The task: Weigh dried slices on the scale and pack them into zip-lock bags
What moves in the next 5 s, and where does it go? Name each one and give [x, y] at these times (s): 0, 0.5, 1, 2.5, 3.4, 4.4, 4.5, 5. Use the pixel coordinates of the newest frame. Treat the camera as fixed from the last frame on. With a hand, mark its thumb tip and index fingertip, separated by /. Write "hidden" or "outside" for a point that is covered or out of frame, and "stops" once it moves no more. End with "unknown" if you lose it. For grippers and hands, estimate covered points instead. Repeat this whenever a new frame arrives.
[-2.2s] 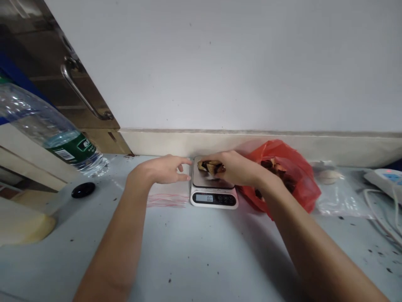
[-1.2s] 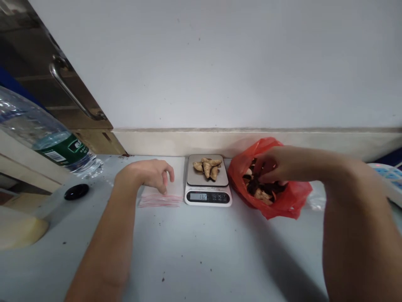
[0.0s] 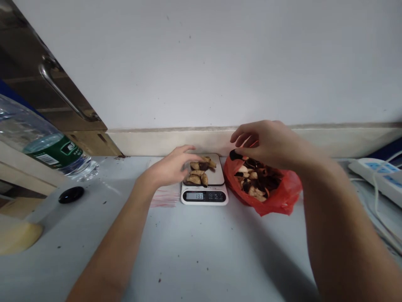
dark dried slice: [236, 155] [215, 164] [208, 166] [200, 160] [200, 160] hidden hidden hidden
clear zip-lock bag: hidden hidden hidden hidden hidden [179, 154] [187, 159] [169, 158]
left hand: [185, 167]/[202, 162] [195, 175]/[198, 158] [193, 171]/[194, 158] [195, 172]/[196, 158] [183, 174]/[185, 160] [179, 146]/[174, 138] [188, 161]/[185, 131] [170, 172]/[169, 144]
right hand: [240, 150]/[229, 148] [224, 162]/[210, 159] [212, 162]/[203, 159] [268, 159]/[265, 159] [236, 147]/[234, 145] [183, 152]/[194, 167] [188, 154]/[197, 164] [189, 162]/[197, 148]

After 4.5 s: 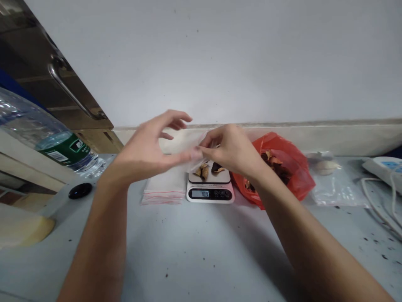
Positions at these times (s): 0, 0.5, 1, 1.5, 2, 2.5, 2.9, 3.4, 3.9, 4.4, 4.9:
handful of dried slices: [202, 172] [202, 172] [203, 164] [204, 163] [208, 162] [211, 161] [216, 154] [212, 156] [188, 170] [198, 188] [205, 181]
clear zip-lock bag: [193, 156] [175, 155] [181, 160] [184, 163] [185, 164] [187, 165] [192, 166] [190, 169] [185, 170] [197, 168] [205, 158]
left hand: [196, 158]/[191, 128] [176, 169]/[174, 142] [181, 176]/[179, 156] [183, 178]/[182, 162] [187, 179]/[186, 164] [186, 179]/[187, 156] [196, 179]/[198, 162] [202, 178]/[207, 163] [201, 172]/[195, 160] [206, 159]/[208, 152] [207, 154]/[207, 144]
right hand: [194, 152]/[203, 161] [195, 160]/[202, 145] [193, 176]/[201, 157] [202, 176]/[202, 161] [210, 178]/[200, 158] [212, 174]/[203, 160] [214, 166]/[202, 155] [206, 171]/[197, 156] [196, 158]/[184, 144] [200, 155]/[216, 153] [204, 138]/[225, 149]

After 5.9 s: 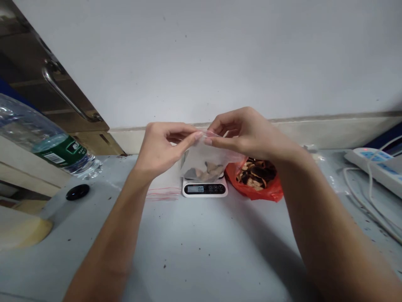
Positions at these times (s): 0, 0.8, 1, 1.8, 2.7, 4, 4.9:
handful of dried slices: [206, 171] [206, 171] [207, 173] [206, 171] [205, 165] [258, 154] hidden
clear zip-lock bag: [207, 158] [209, 158] [209, 160] [206, 160] [205, 151] [279, 147] [326, 155]
left hand: [204, 134]/[204, 140] [205, 138]/[203, 143] [209, 140]/[205, 147] [203, 139]/[202, 149] [193, 126]/[195, 133] [258, 153]/[250, 121] [230, 165]/[236, 178]
right hand: [191, 143]/[209, 147] [198, 145]/[217, 149] [192, 144]/[215, 150] [196, 146]/[216, 151] [218, 140]/[227, 144] [285, 149]/[262, 143] [285, 166]/[268, 171]

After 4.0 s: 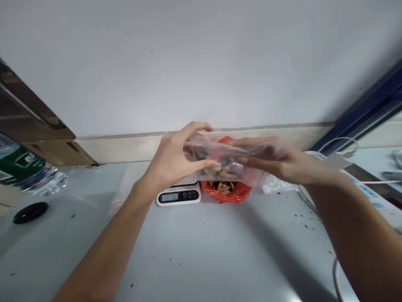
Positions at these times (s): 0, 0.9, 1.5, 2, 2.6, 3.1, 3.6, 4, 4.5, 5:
clear zip-lock bag: [231, 158] [270, 168] stops
handful of dried slices: hidden hidden hidden hidden [229, 164] [234, 143] [165, 159] [173, 167] [172, 167] [170, 171]
left hand: [218, 163]/[211, 134] [200, 173]/[206, 185] [207, 186]/[208, 199] [211, 186]/[213, 195] [209, 185]/[212, 188] [191, 172]/[195, 169] [164, 177]/[164, 157] [167, 178]/[169, 165] [163, 178]/[165, 163] [161, 182]/[163, 168]
right hand: [234, 160]/[220, 154] [247, 172]/[235, 176] [217, 183]/[211, 175] [216, 179]/[212, 179] [228, 171]/[228, 170] [223, 150]/[225, 146] [165, 166]/[160, 159] [169, 172]/[166, 167] [170, 175]/[160, 156] [178, 156]/[175, 153]

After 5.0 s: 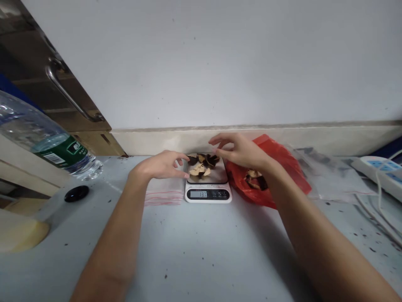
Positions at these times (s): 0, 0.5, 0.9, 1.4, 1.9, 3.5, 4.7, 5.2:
single dried slice: [192, 159] [192, 159] [190, 160] [188, 160] [212, 156] hidden hidden hidden
clear zip-lock bag: hidden hidden hidden hidden hidden hidden [172, 161] [185, 151]
left hand: [190, 177]/[189, 162] [181, 162]/[183, 156] [186, 162]/[188, 161] [190, 164]/[187, 157] [213, 162]/[195, 139] [164, 192]/[173, 184] [168, 163]/[174, 154] [183, 150]/[173, 136]
right hand: [210, 151]/[205, 148] [220, 152]/[214, 151] [223, 147]/[214, 145] [222, 150]/[215, 148] [216, 152]/[217, 147] [251, 159]/[250, 159] [250, 160]/[243, 156] [192, 150]/[192, 156]

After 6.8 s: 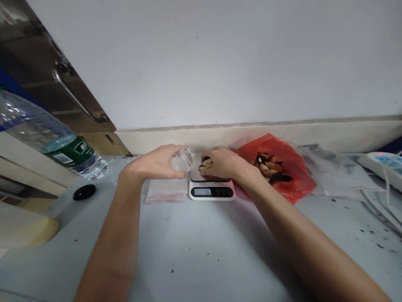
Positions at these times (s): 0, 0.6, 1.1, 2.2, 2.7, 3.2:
handful of dried slices: [207, 163] [213, 155] [211, 151] [215, 168] [217, 172] [220, 175]
clear zip-lock bag: [183, 159] [191, 167] [193, 161] [215, 156] [218, 161] [219, 166]
left hand: [186, 173]/[192, 155] [194, 185]/[194, 162] [206, 175]/[204, 161] [203, 138]/[199, 144] [210, 138]/[210, 145] [211, 145]/[207, 154]
right hand: [204, 171]/[201, 168] [214, 166]/[203, 163] [203, 162]/[198, 148] [218, 142]/[228, 135] [216, 140]/[227, 149] [216, 147]/[227, 152]

